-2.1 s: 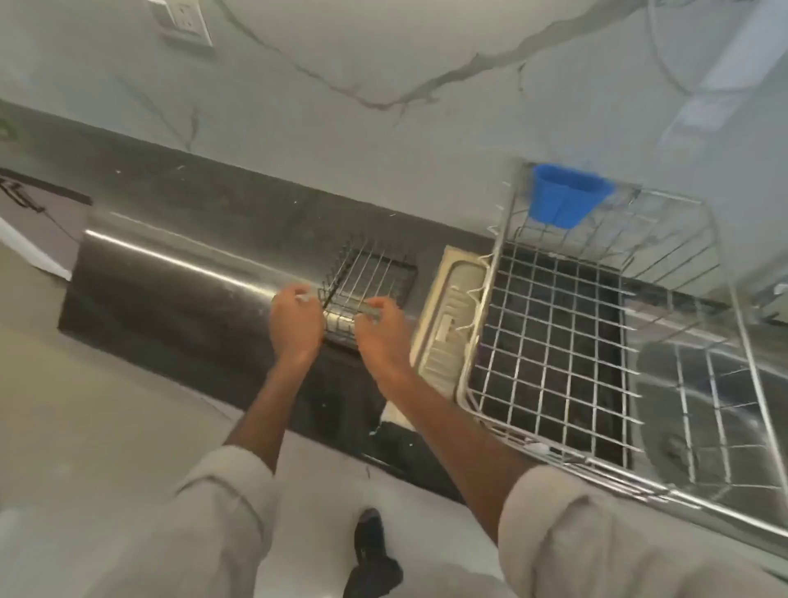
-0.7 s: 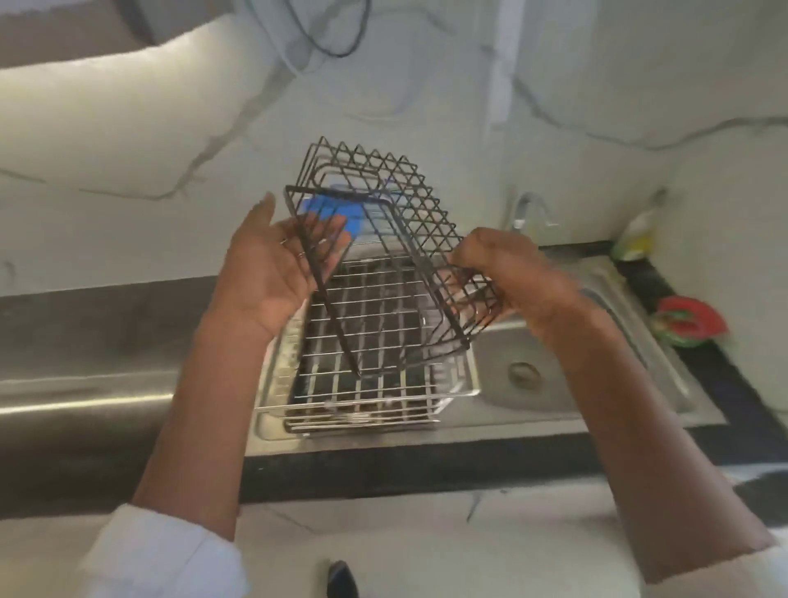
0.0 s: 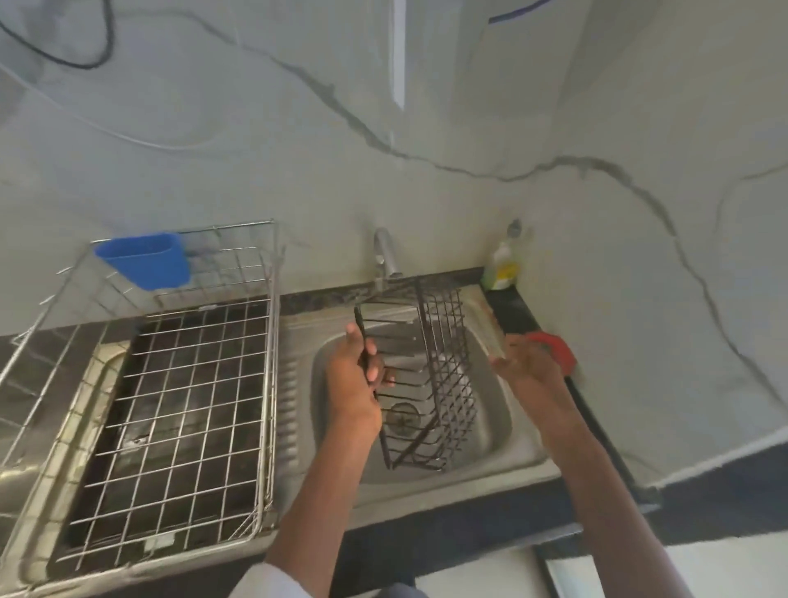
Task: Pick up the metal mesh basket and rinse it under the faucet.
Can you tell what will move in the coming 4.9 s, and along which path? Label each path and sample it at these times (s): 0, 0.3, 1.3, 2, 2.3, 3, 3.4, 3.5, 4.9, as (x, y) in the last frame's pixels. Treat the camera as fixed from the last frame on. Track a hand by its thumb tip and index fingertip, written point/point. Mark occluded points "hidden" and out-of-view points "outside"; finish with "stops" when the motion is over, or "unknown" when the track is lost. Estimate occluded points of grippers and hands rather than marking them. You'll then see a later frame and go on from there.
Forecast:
black wire mesh basket: (419, 376) (427, 379) (416, 343) (415, 340) (396, 345) (378, 364) (402, 342) (412, 336) (445, 315)
left hand: (356, 326)/(377, 350) (379, 334)/(396, 359) (385, 291)/(378, 304) (351, 316)/(367, 329) (344, 349)/(358, 352) (330, 369)/(347, 370) (339, 359)/(351, 363) (346, 357)/(357, 362) (384, 350)/(392, 360)
right hand: (482, 355)/(495, 337) (463, 309)/(464, 316) (427, 316)/(441, 310) (425, 328)/(440, 323) (402, 331)/(420, 329) (379, 348)/(407, 338) (413, 329)/(427, 334) (422, 326)/(435, 332) (457, 307)/(473, 307)

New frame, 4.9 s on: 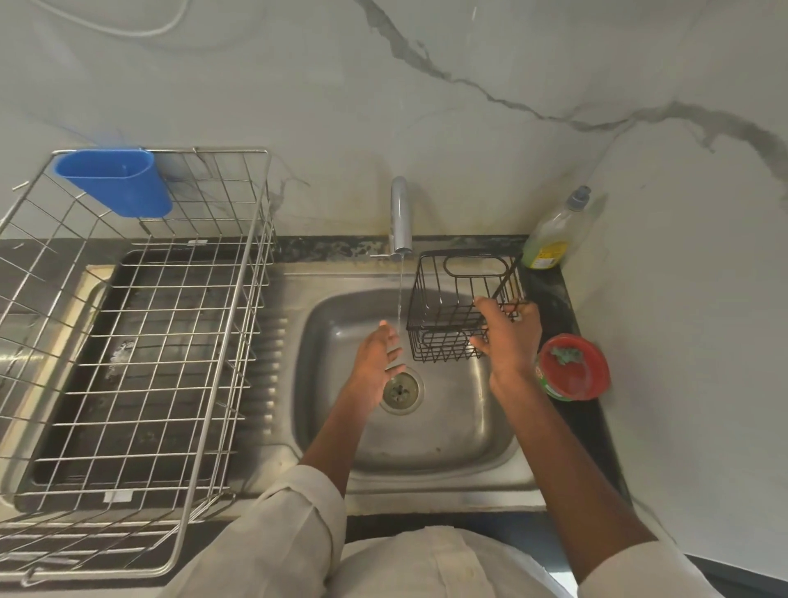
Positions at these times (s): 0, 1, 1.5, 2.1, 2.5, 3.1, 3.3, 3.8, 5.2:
black wire mesh basket: (461, 306) (438, 359) (452, 342) (417, 358) (406, 339) (386, 316) (383, 311) (433, 313) (376, 327)
left hand: (385, 326)/(394, 335) (386, 377)/(390, 369) (406, 331)/(416, 325) (375, 326)/(370, 312) (366, 316)/(362, 297) (353, 305)/(346, 274) (361, 313)/(338, 280) (367, 315)/(366, 309) (309, 339)/(336, 355)
right hand: (477, 301)/(498, 301) (475, 297)/(472, 315) (466, 334)/(481, 333) (454, 380)/(450, 329) (442, 327)/(442, 306) (413, 290)/(419, 298) (414, 294)/(419, 301) (462, 289)/(470, 297) (413, 306)/(413, 300)

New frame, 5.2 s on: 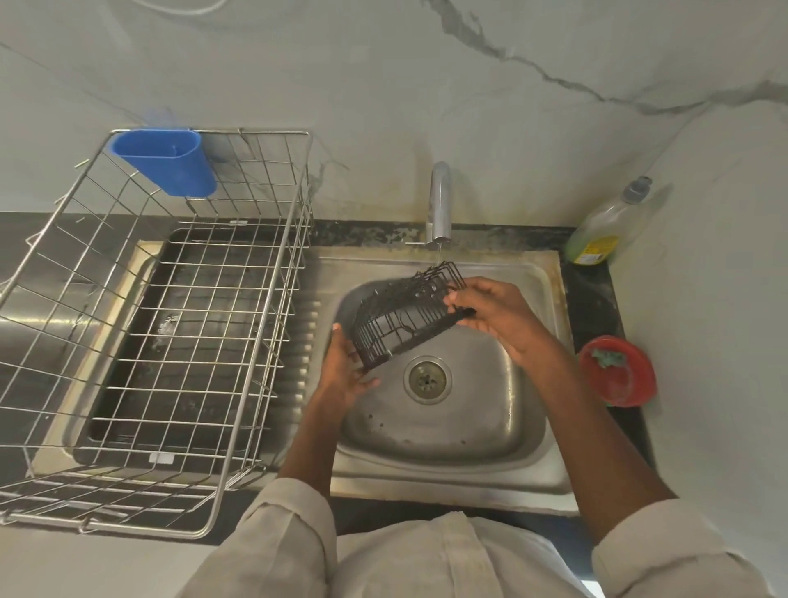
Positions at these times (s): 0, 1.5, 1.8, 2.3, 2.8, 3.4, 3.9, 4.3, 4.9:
black wire mesh basket: (409, 316) (444, 322) (458, 332) (441, 319) (462, 318) (463, 307) (465, 301) (470, 319) (442, 318)
left hand: (342, 324)/(367, 341) (409, 351)/(420, 364) (410, 350)/(421, 361) (396, 348)/(409, 358) (410, 342)/(422, 353) (414, 336)/(409, 314) (422, 309)/(432, 304) (428, 308)/(439, 312) (399, 328)/(399, 316)
right hand: (449, 297)/(449, 291) (475, 299)/(462, 291) (484, 305)/(471, 297) (476, 291)/(463, 286) (497, 289)/(487, 283) (472, 292)/(471, 280) (495, 279)/(501, 276) (478, 323)/(503, 266) (437, 319)/(477, 278)

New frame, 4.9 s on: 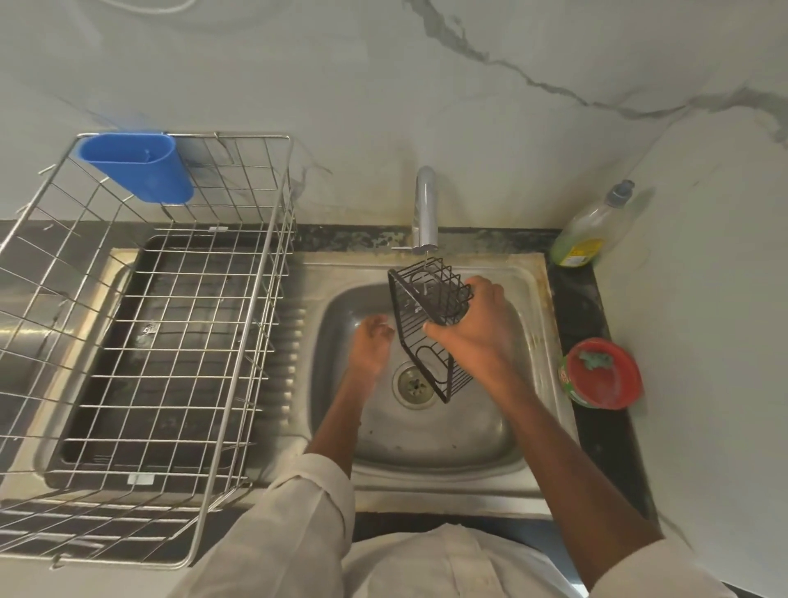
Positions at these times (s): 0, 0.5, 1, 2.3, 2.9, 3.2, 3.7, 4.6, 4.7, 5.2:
black wire mesh basket: (431, 325) (458, 314) (467, 316) (423, 309) (382, 330) (409, 315) (447, 310) (422, 324) (416, 328) (408, 332)
left hand: (388, 334)/(387, 322) (385, 333)/(387, 329) (403, 355)/(413, 361) (359, 322)/(362, 321) (334, 371)/(356, 377) (353, 347)/(371, 353) (386, 339)/(395, 336) (357, 342)/(373, 342) (357, 351)/(372, 348) (372, 373)/(381, 354)
right hand: (426, 326)/(466, 284) (455, 313)/(501, 268) (495, 306)/(530, 293) (472, 329)/(475, 285) (413, 303)/(402, 269) (464, 302)/(455, 263) (513, 262)/(517, 270) (428, 295)/(465, 251) (416, 300)/(460, 257) (414, 332)/(440, 261)

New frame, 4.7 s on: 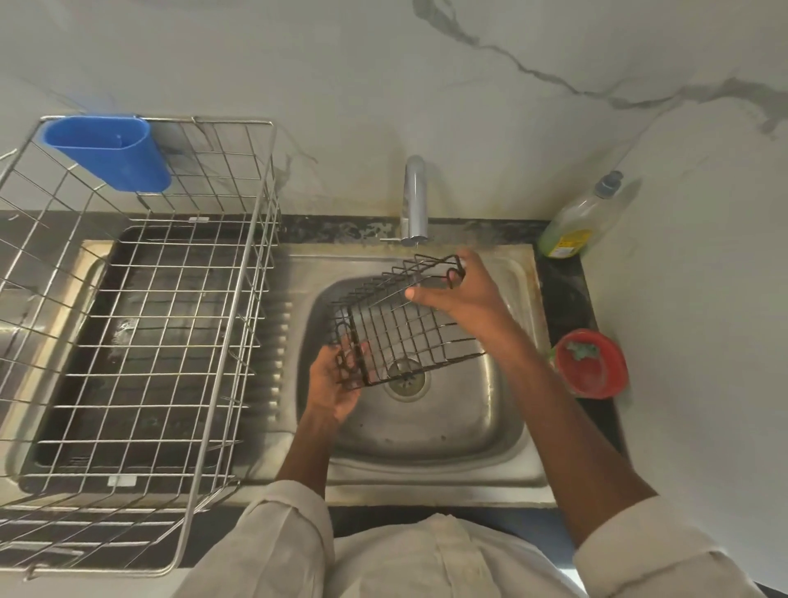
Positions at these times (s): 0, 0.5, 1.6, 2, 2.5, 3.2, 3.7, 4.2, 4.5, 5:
black wire mesh basket: (406, 321) (398, 326) (418, 301) (462, 292) (437, 297) (375, 313) (429, 314) (455, 345) (460, 343) (455, 336)
chrome faucet lever: (390, 239) (390, 239) (390, 239) (390, 239) (390, 239) (390, 239) (390, 239) (391, 235) (402, 236) (411, 239)
left hand: (346, 345)/(361, 341) (361, 367)/(370, 347) (357, 315)/(362, 313) (412, 284)/(413, 286) (389, 289)/(392, 301) (344, 332)/(343, 318) (385, 324)/(391, 306) (358, 218)/(388, 237) (393, 217)/(405, 225) (379, 334)/(390, 333)
right hand: (407, 293)/(450, 249) (405, 325)/(430, 253) (452, 271)/(452, 264) (493, 287)/(497, 281) (463, 293)/(500, 247) (415, 310)/(403, 257) (443, 314)/(451, 274) (477, 332)/(493, 321) (491, 335)/(504, 326) (514, 352)/(524, 319)

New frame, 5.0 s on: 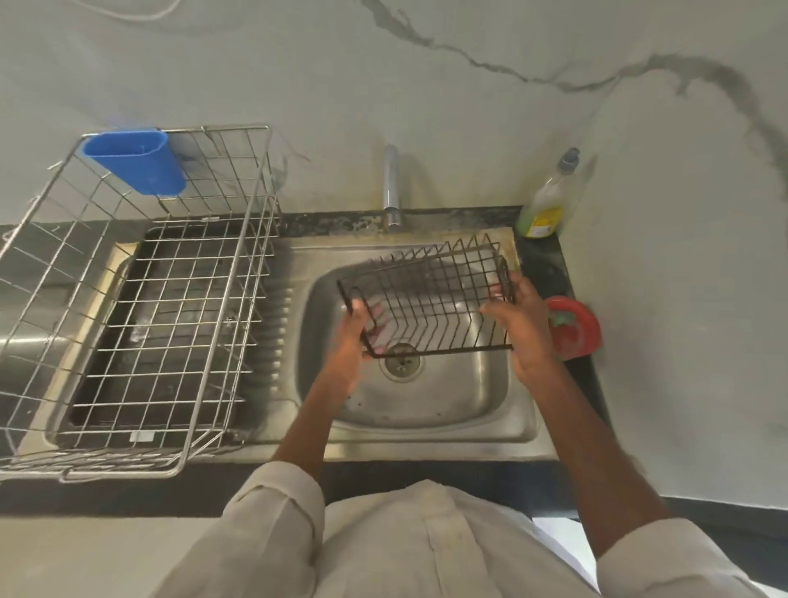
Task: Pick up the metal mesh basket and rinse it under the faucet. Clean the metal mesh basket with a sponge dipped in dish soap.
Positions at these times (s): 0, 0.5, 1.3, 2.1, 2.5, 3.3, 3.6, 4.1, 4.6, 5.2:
black wire mesh basket: (431, 300) (423, 307) (429, 298) (430, 310) (420, 305) (437, 317) (439, 316) (439, 319) (438, 315) (426, 310)
small green sponge: (561, 318) (561, 318) (561, 318) hidden hidden (511, 270) (463, 266) (458, 259) (454, 257) (441, 291)
left hand: (362, 300)/(376, 305) (343, 302)/(344, 294) (367, 284)/(371, 282) (413, 298)/(400, 290) (425, 298)/(404, 294) (415, 284)/(420, 299) (415, 281)/(421, 295) (415, 283)/(418, 295) (417, 284)/(424, 297) (427, 297)/(443, 296)
right hand: (481, 308)/(490, 279) (496, 291)/(486, 297) (504, 319)/(496, 326) (540, 319)/(544, 318) (539, 327)/(547, 322) (495, 275)/(497, 258) (467, 268)/(462, 256) (464, 267)/(458, 255) (453, 261)/(446, 252) (453, 295)/(442, 289)

